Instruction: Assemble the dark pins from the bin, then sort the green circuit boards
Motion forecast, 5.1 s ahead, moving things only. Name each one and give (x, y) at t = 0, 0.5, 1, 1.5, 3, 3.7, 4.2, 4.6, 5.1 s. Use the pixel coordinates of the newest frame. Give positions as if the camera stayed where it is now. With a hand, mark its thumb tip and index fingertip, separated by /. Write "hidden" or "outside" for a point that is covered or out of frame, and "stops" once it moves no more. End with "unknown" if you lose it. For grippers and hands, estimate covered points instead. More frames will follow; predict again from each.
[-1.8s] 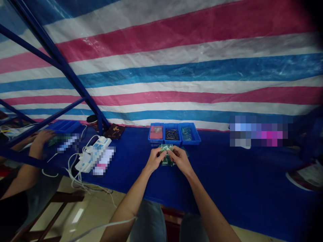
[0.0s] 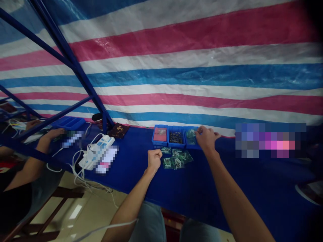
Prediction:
second bunch of green circuit boards: hidden hidden hidden hidden (170, 160) (170, 152) stops
left hand: (157, 158)/(158, 160) (158, 158)/(159, 160) (158, 158)/(160, 160) (161, 158)/(163, 161) (170, 152)/(166, 162) (169, 152)/(170, 156) (170, 154)/(170, 157) (171, 154)/(171, 160) (170, 153)/(169, 157)
right hand: (197, 132)/(197, 132) (195, 136)/(196, 138) (193, 139)/(196, 142) (179, 162)/(185, 163) (173, 155)/(176, 163) (172, 155)/(173, 160) stops

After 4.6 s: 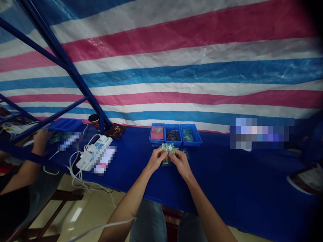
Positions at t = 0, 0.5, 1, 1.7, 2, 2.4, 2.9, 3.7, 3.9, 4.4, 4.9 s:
second bunch of green circuit boards: (168, 149) (167, 148) (168, 148) (168, 150) (168, 150) (169, 153) (167, 155) (169, 156) (168, 153) stops

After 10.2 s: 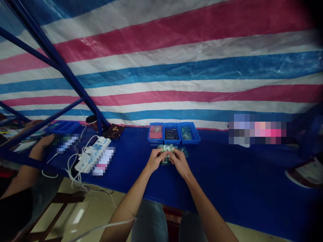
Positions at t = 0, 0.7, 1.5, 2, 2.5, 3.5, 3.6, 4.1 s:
second bunch of green circuit boards: (168, 149) (166, 147) (173, 146) (180, 138) (185, 132) stops
single green circuit board: hidden hidden (165, 160) (165, 160) (165, 160) (162, 159) (162, 154) (165, 151)
left hand: (167, 151)/(164, 160) (167, 150)/(165, 159) (165, 149)/(165, 155) (163, 147)/(164, 154) (161, 146)/(162, 153) (159, 146)/(160, 152) (157, 145)/(159, 149) (162, 147)/(160, 150)
right hand: (169, 150)/(169, 157) (169, 150)/(169, 156) (180, 145)/(179, 145) unknown

